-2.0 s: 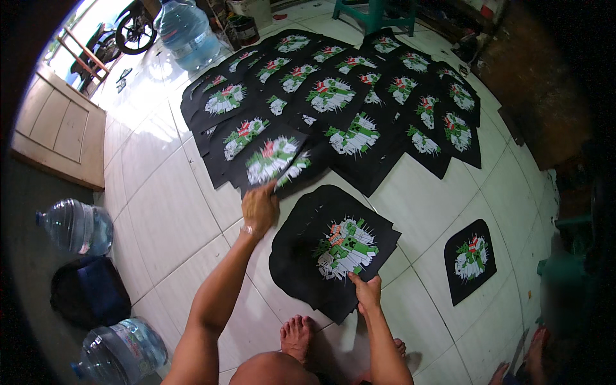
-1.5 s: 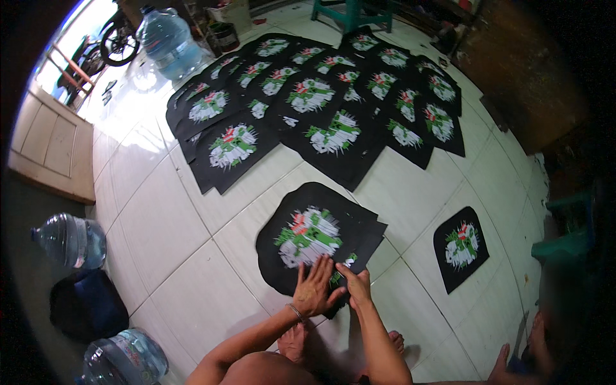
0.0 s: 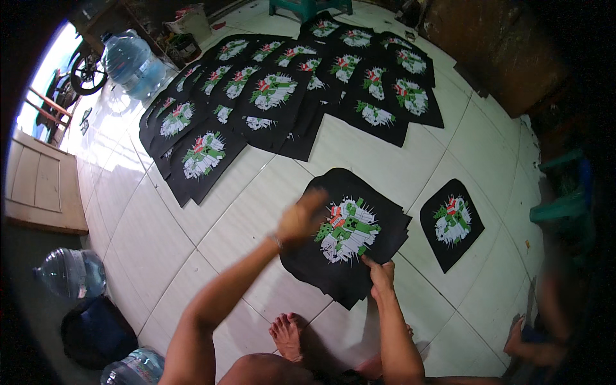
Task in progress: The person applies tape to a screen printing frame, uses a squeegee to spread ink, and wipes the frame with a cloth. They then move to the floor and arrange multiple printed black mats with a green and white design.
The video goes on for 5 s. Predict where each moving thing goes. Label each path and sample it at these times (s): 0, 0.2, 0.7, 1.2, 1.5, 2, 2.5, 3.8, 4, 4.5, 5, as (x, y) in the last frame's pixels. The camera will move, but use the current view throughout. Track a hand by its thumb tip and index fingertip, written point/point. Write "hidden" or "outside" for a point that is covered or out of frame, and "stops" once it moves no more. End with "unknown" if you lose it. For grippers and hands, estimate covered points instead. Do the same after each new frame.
stack of black printed mats: (345, 236) (342, 236) (338, 233) (338, 228) (337, 223) (337, 219) (337, 220) (341, 236) (345, 200) (351, 203) (345, 211)
black mat with green-white print: (272, 92) (272, 92) (275, 90) (337, 211) hidden hidden hidden hidden hidden hidden hidden
left hand: (324, 219)/(323, 198) (304, 150)/(288, 130) (282, 141)/(284, 131) (339, 268)/(340, 252) (355, 280)/(351, 249) unknown
right hand: (362, 256)/(367, 249) (360, 259)/(365, 253) (357, 258)/(362, 249) (380, 240)/(368, 240) (383, 235)/(368, 233) (367, 241)/(368, 237) (366, 243)/(367, 237) (367, 242)/(367, 237) (375, 221)/(379, 213) (384, 216)/(393, 210) (379, 220)/(388, 210)

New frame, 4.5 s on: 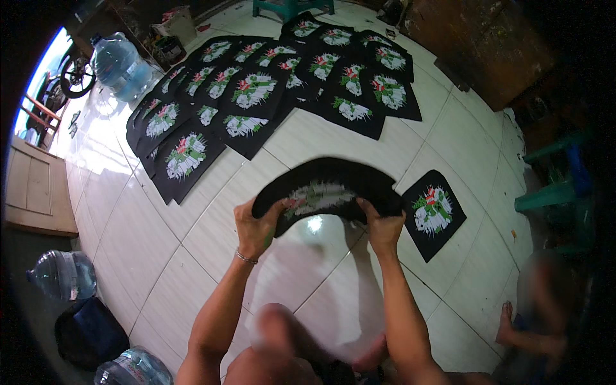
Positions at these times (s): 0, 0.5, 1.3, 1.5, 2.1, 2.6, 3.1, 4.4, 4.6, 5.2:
stack of black printed mats: (325, 193) (319, 201) (308, 208) (307, 205) (317, 216) (320, 219) (316, 219) (325, 229) stops
left hand: (283, 203)/(278, 196) (273, 206)/(260, 181) (277, 206)/(282, 189) (276, 197)/(282, 177) (279, 217)/(278, 199) (283, 210)/(287, 188) (288, 212)/(290, 195) (267, 145)/(256, 129) (267, 146)/(259, 131) (264, 143)/(256, 127)
right hand: (359, 205)/(368, 199) (354, 209)/(363, 199) (335, 192)/(322, 160) (342, 186)/(335, 171) (347, 208)/(341, 186) (354, 211)/(347, 195) (353, 211)/(343, 190) (365, 217)/(367, 207) (372, 229)/(372, 218) (355, 239)/(359, 232)

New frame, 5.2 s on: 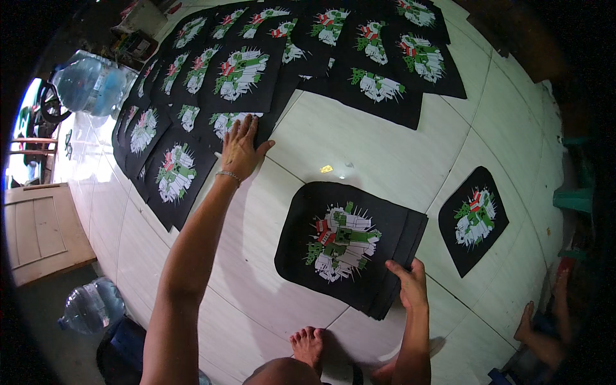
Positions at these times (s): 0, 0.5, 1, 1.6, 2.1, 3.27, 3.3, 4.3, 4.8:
stack of black printed mats: (346, 245) (330, 240) (325, 228) (328, 236) (326, 231) (312, 230) (316, 228) (342, 247) (332, 243)
black mat with green-white print: (241, 74) (248, 84) (332, 245) hidden hidden hidden hidden hidden hidden
black mat with green-white print: (174, 173) (174, 173) (174, 173) (169, 166) (211, 210) hidden hidden hidden hidden
left hand: (266, 139)/(252, 118) (252, 161)/(250, 147) (326, 269)/(322, 246) (192, 191)/(182, 174) (235, 225)/(234, 219) (277, 228)/(275, 216) (278, 228)/(277, 216) (292, 261)/(270, 242) (289, 266)/(270, 247)
right hand: (386, 261)/(391, 249) (364, 255)/(369, 244) (357, 247)/(364, 234) (359, 252)/(366, 238) (355, 246)/(363, 232) (335, 226)/(344, 220) (337, 226)/(347, 219) (373, 262)/(381, 247) (377, 264)/(380, 253)

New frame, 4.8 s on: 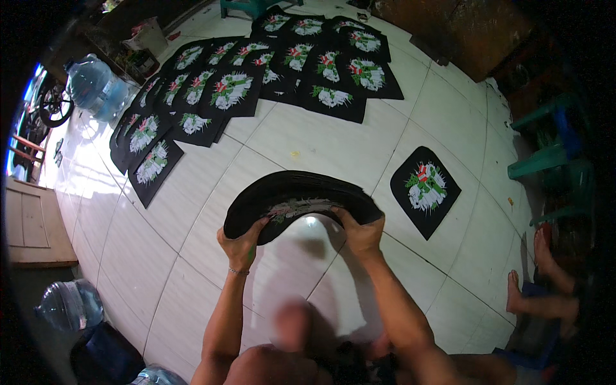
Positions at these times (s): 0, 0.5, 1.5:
stack of black printed mats: (302, 199) (309, 219) (303, 215)

